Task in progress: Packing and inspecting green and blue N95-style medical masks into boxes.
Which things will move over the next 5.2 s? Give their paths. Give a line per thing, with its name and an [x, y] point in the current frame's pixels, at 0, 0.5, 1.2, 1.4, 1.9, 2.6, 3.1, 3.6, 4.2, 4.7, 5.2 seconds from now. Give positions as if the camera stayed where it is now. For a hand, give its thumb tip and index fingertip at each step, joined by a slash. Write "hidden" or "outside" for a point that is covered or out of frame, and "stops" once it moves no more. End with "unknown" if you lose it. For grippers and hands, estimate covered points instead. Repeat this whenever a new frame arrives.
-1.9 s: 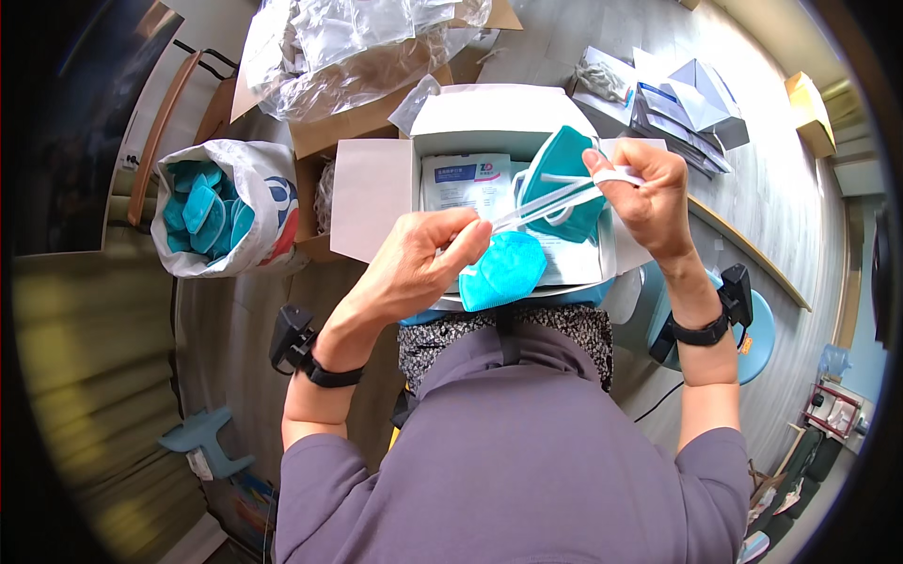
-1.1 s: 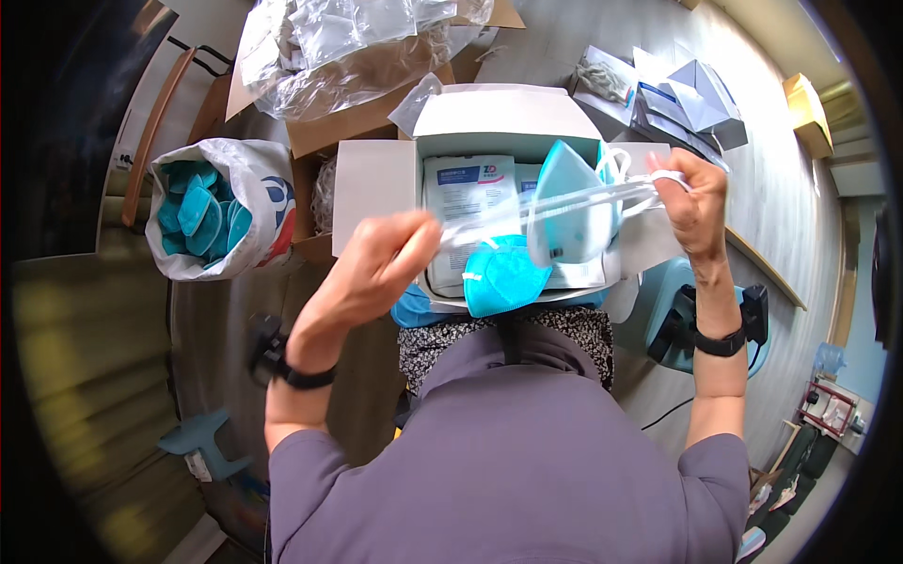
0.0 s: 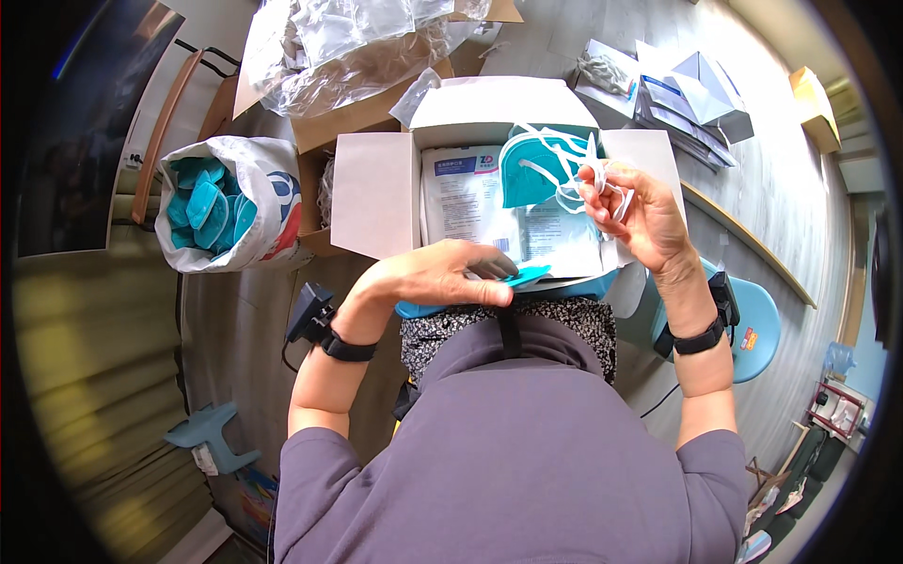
teal folded N95 mask: [522, 275] [527, 182] [551, 190] [569, 171] [580, 152] [489, 151] [508, 160] [518, 155] [557, 163] [523, 172] [521, 186]
teal folded N95 mask: [539, 169] [555, 152] [548, 180] [546, 188] [542, 202] [450, 226] [511, 257] [496, 190] [554, 110] [538, 116] [575, 170]
teal folded N95 mask: hidden hidden hidden hidden hidden [512, 250] [561, 192] [536, 240] [587, 204] [579, 200] [587, 220]
left hand: [508, 297]/[504, 277] [519, 238]/[530, 197] [522, 227]/[519, 220] [513, 243]/[517, 266] [352, 246]/[391, 276] [496, 224]/[492, 251] [507, 212]/[495, 247] [519, 207]/[512, 244] [506, 232]/[496, 270] [484, 208]/[479, 204] [459, 171]/[463, 148]
right hand: [615, 169]/[584, 174] [562, 175]/[557, 194] [581, 147]/[584, 162] [606, 123]/[608, 135] [609, 115]/[607, 127] [484, 200]/[489, 217] [530, 220]/[533, 255] [573, 164]/[563, 191] [661, 120]/[661, 123] [580, 111]/[570, 146] [483, 265]/[488, 230]

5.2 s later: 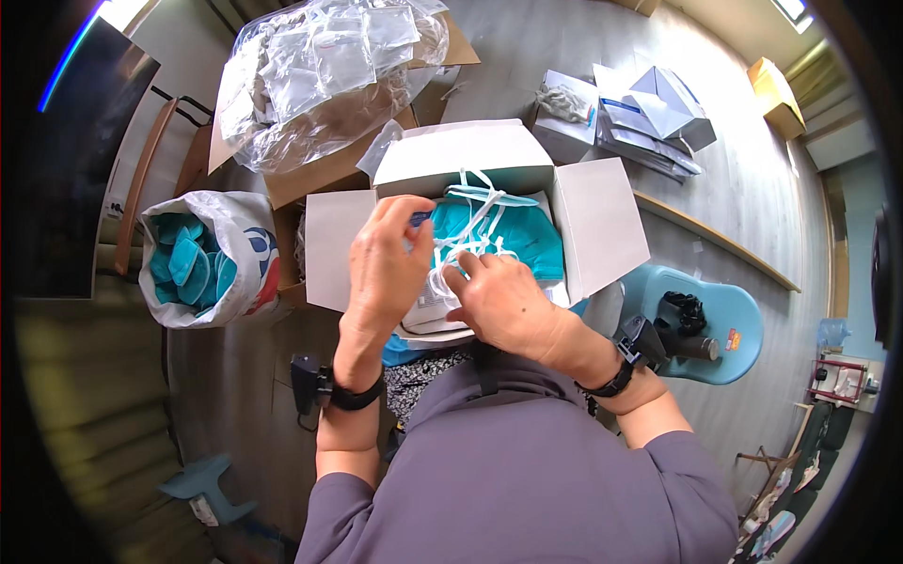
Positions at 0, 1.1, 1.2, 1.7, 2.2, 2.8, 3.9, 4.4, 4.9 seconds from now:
teal folded N95 mask: [483, 233] [502, 242] [477, 234] [468, 252] [429, 235] [415, 267] [433, 221] [417, 256] [384, 221]
left hand: [422, 225]/[424, 203] [471, 269]/[455, 274] [465, 254]/[451, 253] [481, 267]/[453, 279] [416, 254]/[404, 255] [438, 294]/[404, 257] [437, 264]/[431, 257] [423, 299]/[416, 299] [410, 261]/[392, 248]
right hand: [453, 312]/[455, 278] [557, 185]/[563, 195] [522, 192]/[533, 202] [512, 201]/[510, 207] [495, 203]/[500, 201] [512, 201]/[509, 207] [447, 252]/[459, 225] [516, 187]/[512, 181] [434, 267]/[440, 257]

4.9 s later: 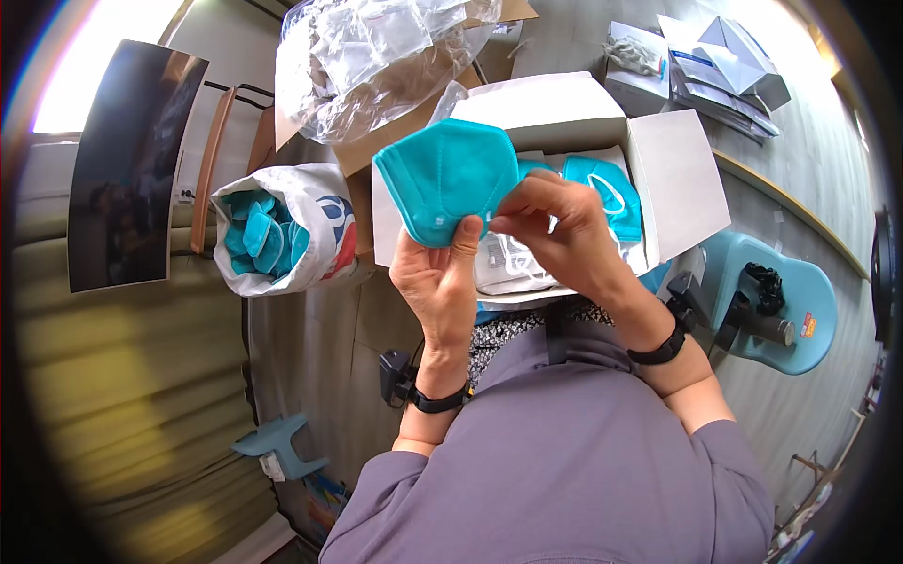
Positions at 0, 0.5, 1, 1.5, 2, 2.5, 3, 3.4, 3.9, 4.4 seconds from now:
teal folded N95 mask: [446, 179] [414, 228] [467, 331] [502, 315] [479, 332] [491, 309] [493, 319] [513, 309] [477, 348] [477, 329]
teal folded N95 mask: [535, 172] [535, 172] [496, 214] [459, 233] [503, 246] [483, 262] [446, 215] [427, 203] [404, 235] [435, 198]
left hand: [474, 220]/[456, 207] [398, 253]/[391, 230] [464, 248]/[471, 235] [495, 231]/[488, 231] [475, 259]/[490, 245] [499, 252]/[501, 249] [457, 229]/[446, 225] [468, 219]/[455, 216] [418, 244]/[436, 239] [451, 223]/[464, 218]
right hand: [501, 226]/[508, 215] [556, 150]/[555, 144] [529, 184]/[533, 172] [514, 186]/[520, 171] [571, 151]/[562, 146] [512, 236]/[523, 234] [561, 137]/[554, 132] [502, 233]/[505, 223] [598, 133]/[586, 124] [497, 248]/[491, 227]

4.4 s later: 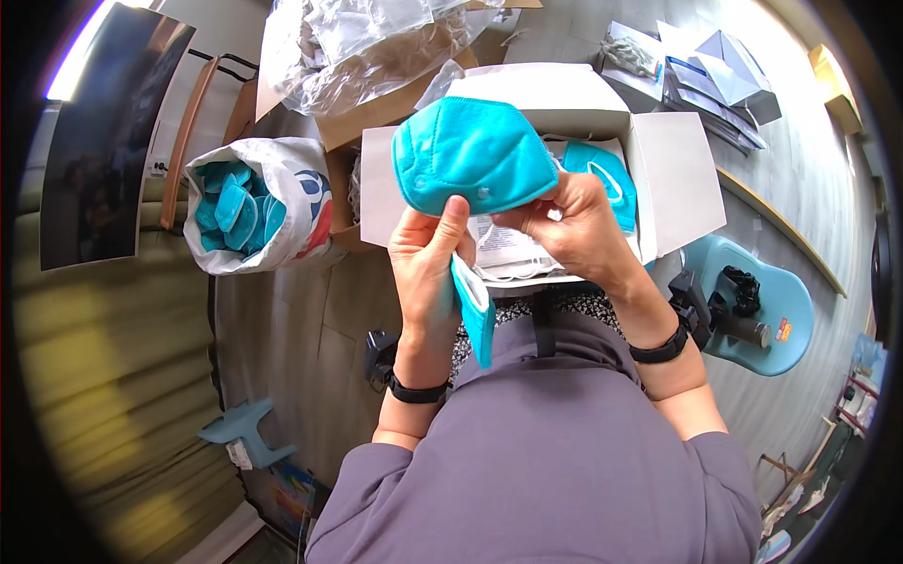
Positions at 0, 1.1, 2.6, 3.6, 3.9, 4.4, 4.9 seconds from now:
teal folded N95 mask: [474, 313] [423, 332] [495, 318] [443, 371] [474, 344] [496, 308] [468, 312]
teal folded N95 mask: [473, 157] [435, 309] [504, 298] [459, 356] [488, 325] [510, 289] [481, 293]
teal folded N95 mask: [604, 182] [589, 199] [442, 186] [460, 208] [525, 175] [496, 173] [450, 188]
left hand: [452, 198]/[465, 194] [399, 229]/[407, 278] [454, 233]/[457, 226] [464, 231]/[488, 242] [463, 234]/[465, 206] [496, 222]/[477, 233] [429, 218]/[428, 218]
right hand: [499, 228]/[494, 205] [585, 167]/[587, 155] [542, 191]/[538, 176] [535, 195]/[516, 132] [555, 156]/[548, 149] [498, 220]/[507, 204] [557, 154]/[549, 136]

